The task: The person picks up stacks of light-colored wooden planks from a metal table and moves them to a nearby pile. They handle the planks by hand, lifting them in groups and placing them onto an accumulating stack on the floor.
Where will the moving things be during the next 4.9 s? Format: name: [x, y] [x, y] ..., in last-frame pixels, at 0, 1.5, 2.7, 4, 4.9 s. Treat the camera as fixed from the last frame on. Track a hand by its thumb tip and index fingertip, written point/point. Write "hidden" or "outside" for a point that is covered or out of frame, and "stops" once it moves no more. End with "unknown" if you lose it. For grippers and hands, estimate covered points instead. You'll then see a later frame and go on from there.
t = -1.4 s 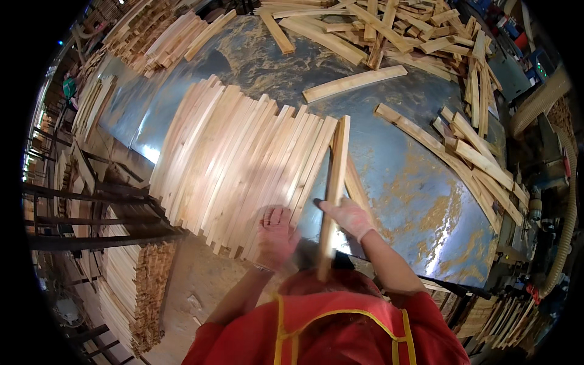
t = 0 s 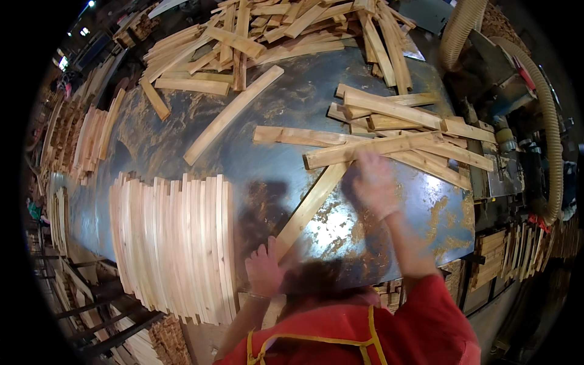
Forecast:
long pale wooden plank: [372, 149] [262, 253] [262, 253] hidden hidden
bundle of pale wooden planks: hidden [247, 244] [232, 258] [230, 252] [214, 247]
left hand: [291, 267]/[270, 238] [212, 293]/[207, 285] [198, 264]/[181, 243] [222, 263]/[215, 259] [167, 243]/[162, 239]
right hand: [356, 181]/[358, 156] [271, 212]/[273, 214] [255, 258]/[254, 231] [208, 189]/[214, 161] [250, 257]/[258, 227]

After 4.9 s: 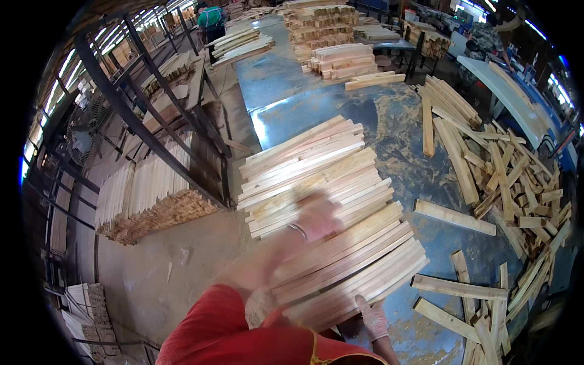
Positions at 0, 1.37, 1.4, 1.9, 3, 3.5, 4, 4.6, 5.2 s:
bundle of pale wooden planks: [351, 265] [310, 171] stops
long tan wooden plank: hidden [467, 301] [467, 301] [467, 301] [441, 245] [396, 255] stops
broad golden wooden plank: [501, 181] [501, 181] [501, 181] [501, 181] [501, 181] [503, 181] [483, 206] [361, 204] [389, 260]
left hand: [338, 220]/[336, 211] [268, 167]/[267, 150] [270, 169]/[271, 151] [370, 259]/[378, 235] [331, 244]/[340, 222] [344, 238]/[347, 214] [349, 240]/[352, 214] [340, 233]/[341, 224] [352, 260]/[371, 234]
right hand: [360, 299]/[381, 289] [393, 224]/[406, 228] [415, 235]/[428, 240] [372, 252]/[389, 251] [438, 270]/[451, 258] [499, 220]/[516, 210] [472, 241]/[464, 232] [357, 253]/[369, 242] [416, 277]/[426, 255]

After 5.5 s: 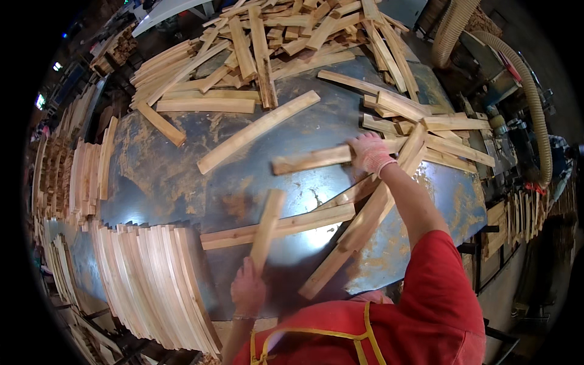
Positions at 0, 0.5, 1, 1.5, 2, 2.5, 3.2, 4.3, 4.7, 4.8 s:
broad golden wooden plank: [265, 235] [192, 276] hidden hidden hidden hidden hidden hidden hidden hidden
knotty wooden plank: [342, 154] [377, 200] [440, 274] [441, 285] hidden hidden hidden hidden hidden hidden
pair of pinkish wooden planks: [365, 219] [365, 219] [365, 219] [379, 193] [372, 212] [311, 279] [221, 285] [202, 268] stops
narrow pale wooden plank: hidden hidden hidden hidden hidden [318, 271] [275, 250] [326, 241] [442, 122] [440, 119]
left hand: [261, 282]/[246, 262] [210, 304]/[189, 291] [303, 282]/[295, 254] [341, 250]/[327, 219] [347, 254]/[334, 222] [305, 326]/[294, 299] [241, 304]/[235, 293] [261, 291]/[246, 271] [319, 284]/[311, 261] [335, 260]/[324, 235]
right hand: [354, 156]/[349, 143] [383, 178]/[372, 160] [436, 271]/[441, 267] [439, 286]/[440, 285] [432, 265]/[429, 265] [307, 289]/[301, 279] [305, 285]/[297, 264] [327, 270]/[326, 252] [431, 127]/[432, 119] [412, 185]/[419, 178]

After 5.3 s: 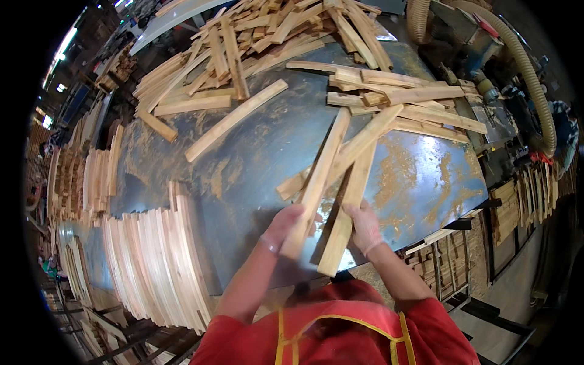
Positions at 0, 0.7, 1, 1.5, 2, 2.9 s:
wide yellowish wooden plank: [349, 205] [305, 246] [297, 230] [239, 238] hidden hidden
slim yellowish wooden plank: [354, 151] [354, 151] [354, 151] [294, 204] [234, 235] [210, 242]
reddish tan wooden plank: hidden hidden hidden [392, 103] [392, 103] [293, 162]
left hand: [302, 209]/[318, 207] [232, 274]/[213, 252] [286, 268]/[278, 251] [240, 289]/[231, 273] [256, 253]/[239, 241] [238, 269]/[228, 253]
right hand: [346, 208]/[346, 195] [299, 255]/[301, 249] [304, 239]/[303, 228] [338, 195]/[330, 182] [259, 291]/[264, 274] [299, 182]/[308, 159]

